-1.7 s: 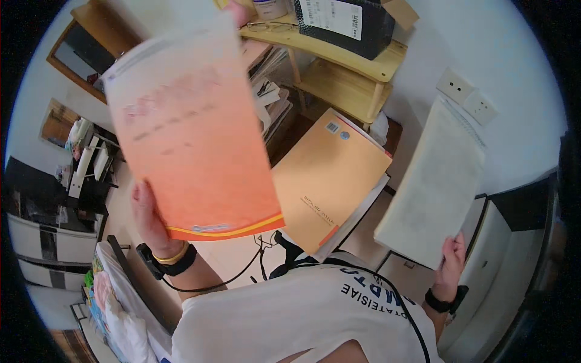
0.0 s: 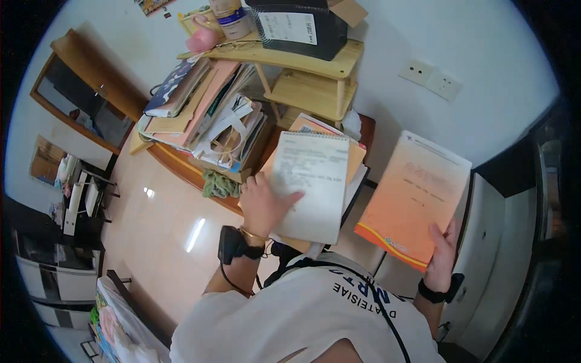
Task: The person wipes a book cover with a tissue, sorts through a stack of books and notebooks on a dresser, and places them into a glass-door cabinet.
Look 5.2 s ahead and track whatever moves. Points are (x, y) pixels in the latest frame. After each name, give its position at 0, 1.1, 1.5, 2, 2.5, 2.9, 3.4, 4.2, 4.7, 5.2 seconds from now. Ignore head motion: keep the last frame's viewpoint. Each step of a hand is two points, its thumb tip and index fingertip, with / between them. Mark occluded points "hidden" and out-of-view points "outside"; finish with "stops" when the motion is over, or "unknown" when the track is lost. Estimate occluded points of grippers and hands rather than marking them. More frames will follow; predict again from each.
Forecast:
peach-orange textbook: (416, 198) (182, 190) (182, 192) (203, 185) (176, 185) (161, 209) (191, 196) (184, 203) (196, 201) (195, 196)
white spiral notebook: (309, 186) (223, 163) (230, 173) (253, 169) (219, 163) (199, 184) (228, 177) (222, 182) (236, 178) (238, 174)
blue textbook with tan back cover: (352, 156) (307, 181) (322, 187) (375, 201) (345, 186) (306, 192) (311, 183) (324, 192) (339, 196) (360, 188)
magazines with pink anime cover: hidden hidden (256, 163) (256, 163) (256, 163) (256, 163) (256, 163) (254, 181) (277, 196) (302, 181)
left hand: (298, 195)/(267, 184) (160, 208)/(165, 183) (155, 214)/(157, 190) (166, 204)/(174, 180) (148, 206)/(164, 185) (132, 233)/(144, 209) (162, 215)/(168, 194) (156, 226)/(159, 204) (166, 219)/(167, 197) (164, 216)/(167, 195)
right hand: (431, 225)/(439, 204) (330, 190)/(341, 208) (353, 182)/(355, 192) (402, 195)/(397, 183) (390, 202)/(384, 182) (335, 201)/(319, 189) (364, 156)/(371, 151) (373, 147)/(371, 143) (371, 195)/(369, 193) (381, 197)/(372, 196)

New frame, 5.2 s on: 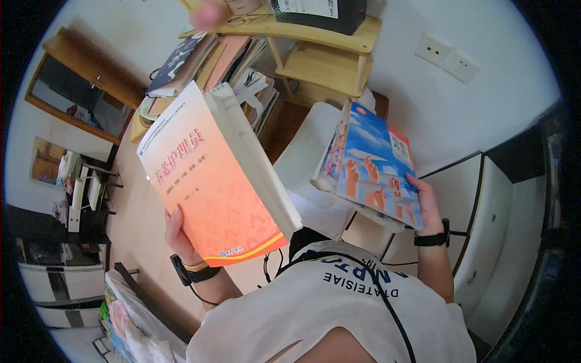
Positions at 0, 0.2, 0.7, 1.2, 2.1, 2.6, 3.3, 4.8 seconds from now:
peach-orange textbook: (209, 181) (215, 181) (318, 168) (327, 180) stops
white spiral notebook: (254, 154) (263, 156) (363, 171) (356, 155) stops
blue textbook with tan back cover: (381, 165) (372, 168) (474, 172) (453, 160) (348, 145) (468, 135) (506, 183) (500, 182)
magazines with pink anime cover: (334, 159) (328, 173) hidden hidden (351, 102) hidden hidden hidden
left hand: (176, 208)/(177, 184) (182, 204)/(182, 179) (293, 171)/(292, 151) (323, 157)/(311, 118) (311, 159)/(296, 133) (439, 122)/(434, 119) (491, 164)/(492, 163) (333, 120)/(318, 105)
right hand: (405, 174)/(394, 173) (398, 182)/(391, 175) (487, 210)/(494, 182) (467, 213)/(475, 172) (378, 164)/(384, 137) (468, 189)/(474, 168) (499, 193)/(502, 194) (412, 171)/(408, 175)

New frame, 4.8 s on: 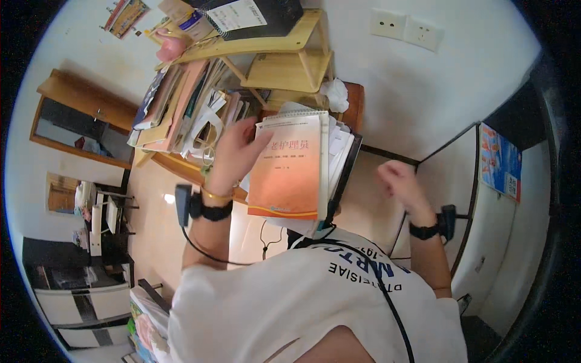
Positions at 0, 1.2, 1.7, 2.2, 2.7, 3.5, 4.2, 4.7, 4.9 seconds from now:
peach-orange textbook: (286, 170) (268, 169) (264, 170) (261, 172) (261, 171) (261, 173) (258, 173) (284, 175) (289, 176)
white spiral notebook: (323, 168) (302, 167) (297, 167) (295, 165) (294, 165) (296, 168) (293, 165) (315, 166) (311, 167)
orange and white textbook: hidden hidden hidden hidden hidden hidden (339, 182) (380, 169) (348, 176)
stack of loose papers with gray folder: (339, 159) (323, 171) (316, 171) (313, 167) (313, 172) (314, 176) (309, 172) (336, 170) (336, 163)
left hand: (270, 133)/(258, 119) (250, 167)/(253, 159) (246, 170)/(248, 160) (245, 173)/(248, 161) (247, 172)/(250, 160) (250, 173)/(251, 161) (245, 176)/(244, 163) (262, 178)/(257, 163) (256, 180)/(241, 164)
right hand: (382, 166)/(380, 170) (319, 185)/(325, 175) (311, 193)/(324, 183) (310, 186)/(323, 169) (342, 140)/(339, 134) (347, 153)/(344, 146) (344, 163)/(343, 156) (400, 127)/(398, 121) (336, 110)/(344, 94)

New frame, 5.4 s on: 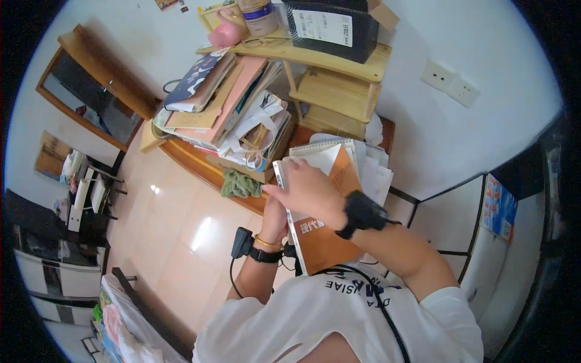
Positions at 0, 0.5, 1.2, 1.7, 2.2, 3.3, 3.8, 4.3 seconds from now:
peach-orange textbook: (309, 179) (299, 165) (299, 165) (299, 165) (299, 165) (309, 188) (292, 183) (321, 189)
white spiral notebook: (327, 147) (327, 147) hidden hidden hidden (355, 192) (325, 183) (362, 184)
orange and white textbook: (322, 218) (341, 206) (496, 220) (504, 210) stops
black detective novel: hidden hidden hidden hidden hidden (398, 193) (408, 197) (415, 205)
stack of loose papers with gray folder: (374, 172) (374, 172) (374, 172) (374, 172) (374, 172) (364, 191) (338, 183) (367, 188)
left hand: (283, 184)/(293, 179) (299, 165)/(298, 177) (473, 209)/(468, 200) (496, 191)/(496, 186) (495, 209)/(495, 197) (312, 186)/(312, 184) (293, 176)/(299, 175) (318, 185)/(316, 171)
right hand: (284, 181)/(297, 175) (363, 223)/(362, 217) (487, 241)/(486, 235) (503, 218)/(500, 217) (502, 213)/(500, 217) (368, 199)/(365, 202) (387, 194)/(392, 197) (416, 208)/(414, 200)

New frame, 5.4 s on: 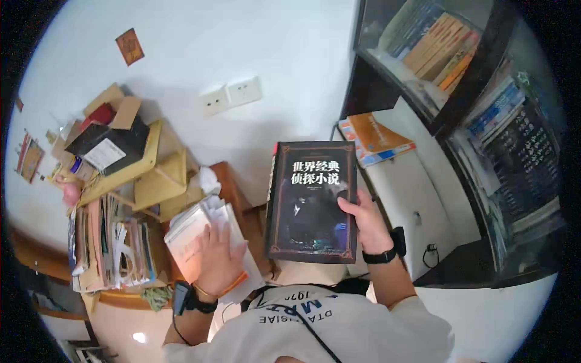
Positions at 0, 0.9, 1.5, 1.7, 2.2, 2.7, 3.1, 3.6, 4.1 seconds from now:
peach-orange textbook: (191, 250) (191, 250) (191, 250) (191, 250) (191, 250) (191, 268) (192, 271) stops
white spiral notebook: hidden hidden hidden hidden (228, 242) (207, 249) (209, 252) (202, 253) (202, 258)
black detective novel: (311, 201) (383, 125) (382, 125) (395, 132) (380, 129) stops
stack of loose papers with gray folder: (222, 218) (222, 218) (222, 218) (222, 218) (222, 218) (214, 245) (221, 250) stops
teal and white textbook: hidden hidden hidden hidden hidden (223, 227) (223, 227) (217, 230) (209, 221)
left hand: (242, 245)/(227, 221) (365, 128)/(359, 116) (367, 141)/(352, 121) (374, 151)/(363, 129) (192, 253)/(178, 246) (184, 277)/(179, 269) (181, 276)/(185, 270) (176, 277)/(182, 271) (182, 281)/(187, 274)
right hand: (336, 199)/(335, 185) (393, 132)/(404, 135) (392, 142)/(405, 142) (397, 143)/(406, 143) (249, 241)/(247, 242) (222, 271)/(214, 255) (249, 250)/(250, 249) (236, 256)/(233, 257) (245, 250)/(241, 246)

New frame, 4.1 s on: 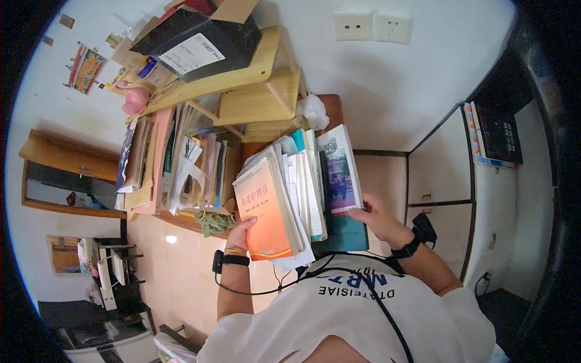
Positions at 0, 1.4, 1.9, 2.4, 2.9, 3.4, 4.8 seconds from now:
white spiral notebook: (287, 200) hidden hidden hidden (271, 191) stops
teal album with group photo: (343, 186) (433, 183) (508, 140) (498, 135) (497, 146) stops
stack of loose papers with gray folder: (300, 195) (287, 181) stops
teal and white textbook: (305, 159) (306, 153) (306, 153) (306, 153) (306, 153) (310, 179) (352, 192)
handwritten paper note: hidden hidden hidden hidden hidden (298, 190) (345, 178)
left hand: (253, 218)/(259, 211) (347, 213)/(338, 177) (361, 208)/(351, 172) (356, 211)/(347, 174) (333, 216)/(315, 183) (303, 234)/(273, 204) (295, 228)/(282, 214)
right hand: (348, 210)/(343, 204) (446, 200)/(445, 191) (503, 160)/(500, 156) (498, 151)/(492, 155) (462, 160)/(464, 158) (314, 198)/(316, 198) (378, 200)/(374, 181)

